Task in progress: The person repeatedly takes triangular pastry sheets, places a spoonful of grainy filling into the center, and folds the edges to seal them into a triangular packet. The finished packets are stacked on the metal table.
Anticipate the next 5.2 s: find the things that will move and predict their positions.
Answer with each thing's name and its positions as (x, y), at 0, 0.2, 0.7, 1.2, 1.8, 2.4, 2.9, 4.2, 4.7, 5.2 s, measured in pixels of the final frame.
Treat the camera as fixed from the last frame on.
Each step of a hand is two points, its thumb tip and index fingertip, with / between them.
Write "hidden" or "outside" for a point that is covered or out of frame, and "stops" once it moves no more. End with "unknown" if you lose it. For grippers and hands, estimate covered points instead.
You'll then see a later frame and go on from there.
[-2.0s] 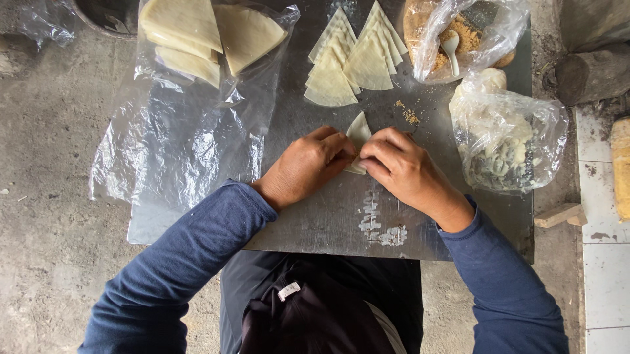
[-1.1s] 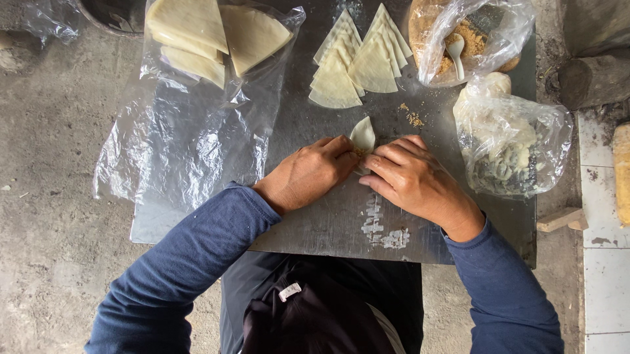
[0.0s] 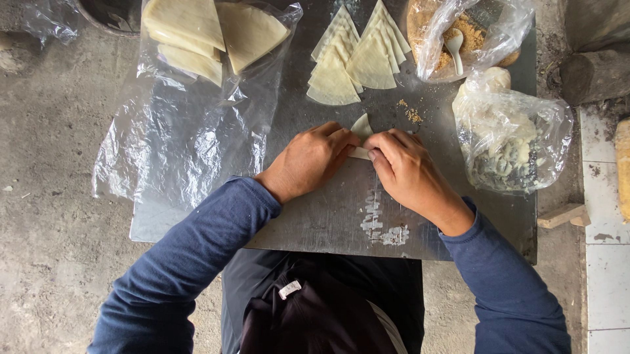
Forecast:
triangular pastry sheet: (361, 143) (361, 140) (363, 135) (359, 131) (359, 130) (357, 129) (358, 128) (357, 134) (357, 119) (365, 117)
left hand: (349, 153)/(352, 141) (354, 150)/(353, 138) (351, 157)/(353, 143) (350, 147)/(348, 141) (351, 144)/(346, 134) (349, 138)/(344, 133) (352, 134)/(345, 123) (351, 137)/(348, 124) (348, 128)/(353, 108) (349, 121)/(348, 111)
right hand: (372, 154)/(371, 148) (371, 150)/(370, 145) (361, 158)/(367, 152) (357, 155)/(363, 149) (357, 150)/(361, 145) (360, 143)/(364, 139) (356, 142)/(362, 139) (362, 142)/(365, 137) (351, 141)/(361, 97) (364, 135)/(369, 106)

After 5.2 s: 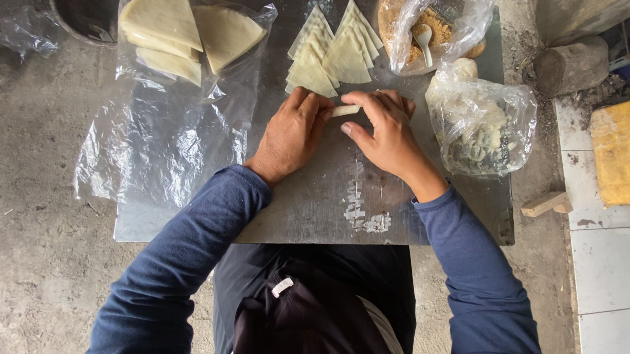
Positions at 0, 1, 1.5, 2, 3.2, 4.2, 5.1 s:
triangular pastry sheet: (344, 110) (325, 259) hidden hidden hidden hidden hidden
triangular pastry sheet: (346, 60) (346, 60) (346, 60) (346, 60) (376, 60) (342, 147) (340, 145)
white plastic spoon: (424, 43) (424, 43) (424, 43) (424, 43) (424, 43) (429, 44) (427, 29)
left hand: (328, 115)/(326, 106) (317, 109)/(319, 98) (312, 104)/(315, 90) (264, 70)/(274, 61) (297, 82)/(304, 79) (326, 151)/(323, 134) (324, 150)/(323, 135)
right hand: (344, 129)/(346, 100) (329, 263)/(327, 258) (328, 248)/(330, 245) (335, 154)/(332, 139) (383, 62)/(381, 65) (429, 62)/(443, 52) (423, 61)/(411, 46)

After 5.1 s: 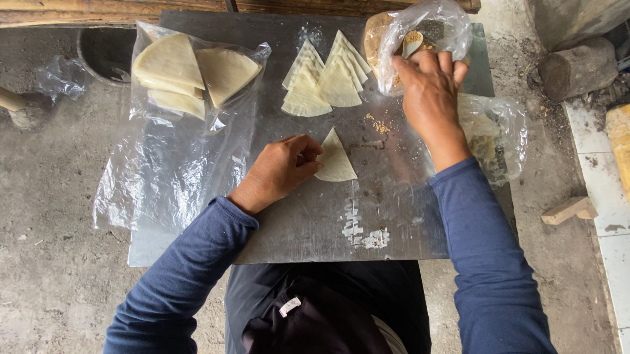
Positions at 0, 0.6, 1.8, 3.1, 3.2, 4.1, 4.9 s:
white plastic spoon: (411, 46) (419, 56) (428, 60) (345, 157) (345, 159) (415, 54) (415, 54)
right hand: (409, 76)/(397, 63) (427, 59)/(432, 57) (465, 60)/(454, 57) (382, 162)/(377, 162) (379, 165)/(374, 164) (448, 72)/(455, 42) (348, 172)/(349, 166)

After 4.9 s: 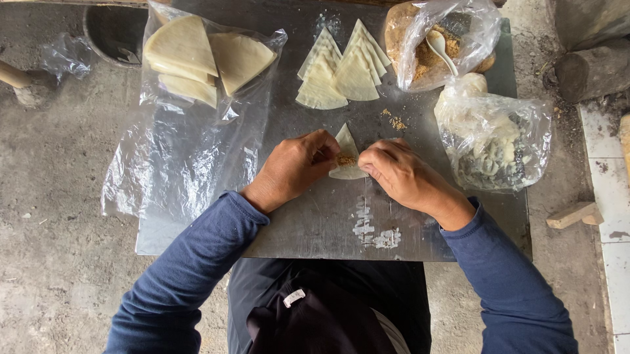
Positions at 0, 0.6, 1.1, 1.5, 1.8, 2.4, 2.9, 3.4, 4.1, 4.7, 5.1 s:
triangular pastry sheet: (346, 157) (345, 157) (343, 158) (344, 157) (342, 157) (341, 150) (342, 149) (340, 146) (340, 146) (342, 139) (340, 139)
left hand: (335, 164)/(333, 152) (335, 162)/(332, 152) (335, 162)/(332, 153) (334, 162)/(331, 155) (334, 161)/(331, 153) (334, 168)/(334, 160) (324, 168)/(332, 161) (332, 168)/(338, 156) (335, 148)/(334, 139) (333, 155)/(331, 150) (334, 149)/(328, 144)
right hand: (361, 170)/(363, 164) (363, 176)/(363, 170) (360, 167)/(356, 160) (353, 171)/(353, 155) (350, 173)/(351, 162) (346, 174)/(343, 165) (345, 183)/(344, 168) (349, 164)/(348, 159) (346, 148)/(347, 144) (342, 155)/(345, 155) (338, 156)/(343, 153)

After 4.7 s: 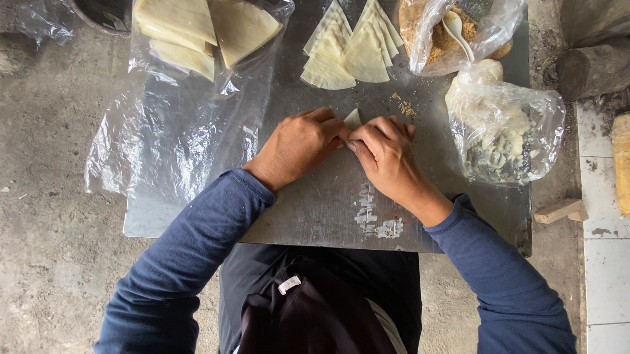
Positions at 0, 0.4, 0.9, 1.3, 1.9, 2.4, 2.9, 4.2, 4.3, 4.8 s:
triangular pastry sheet: (351, 126) (349, 125) (350, 123) (350, 123) (350, 120) (353, 116) (355, 128) (364, 121) (362, 122) (369, 120)
left hand: (341, 142)/(340, 137) (341, 135)/(335, 130) (339, 132)/(339, 126) (341, 130)/(338, 128) (342, 118)/(339, 116) (346, 119)/(346, 110) (343, 132)/(345, 123) (354, 126)/(353, 113) (355, 126)/(354, 114) (360, 131)/(362, 111)
right hand: (350, 143)/(353, 143) (346, 144)/(352, 141) (345, 140)/(350, 136) (347, 142)/(351, 135) (355, 126)/(358, 124) (357, 121)/(360, 116) (356, 139)/(358, 129) (365, 128)/(368, 116) (365, 128)/(367, 117) (369, 134)/(389, 116)

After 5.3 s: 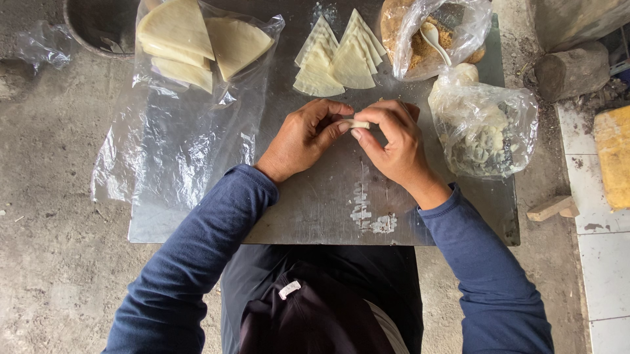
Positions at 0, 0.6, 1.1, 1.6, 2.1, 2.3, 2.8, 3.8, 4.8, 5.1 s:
triangular pastry sheet: (354, 124) (355, 299) hidden hidden hidden hidden hidden hidden hidden hidden
triangular pastry sheet: (352, 68) (352, 68) (352, 68) (352, 68) (347, 60) (347, 55) (374, 51) (341, 141) (350, 150) (348, 150)
left hand: (347, 129)/(348, 112) (320, 91)/(316, 82) (300, 86)/(299, 79) (316, 104)/(317, 96) (317, 105)/(313, 96) (317, 106)/(315, 98) (318, 107)/(316, 100) (330, 123)/(328, 113) (334, 152)/(335, 133) (332, 153)/(330, 132)
right hand: (355, 129)/(361, 119) (362, 301)/(358, 292) (335, 239)/(341, 237) (351, 119)/(357, 113) (347, 65)/(351, 65) (337, 82)/(343, 77) (383, 32)/(386, 35) (330, 170)/(332, 158) (447, 57)/(447, 56) (450, 57)/(446, 60)

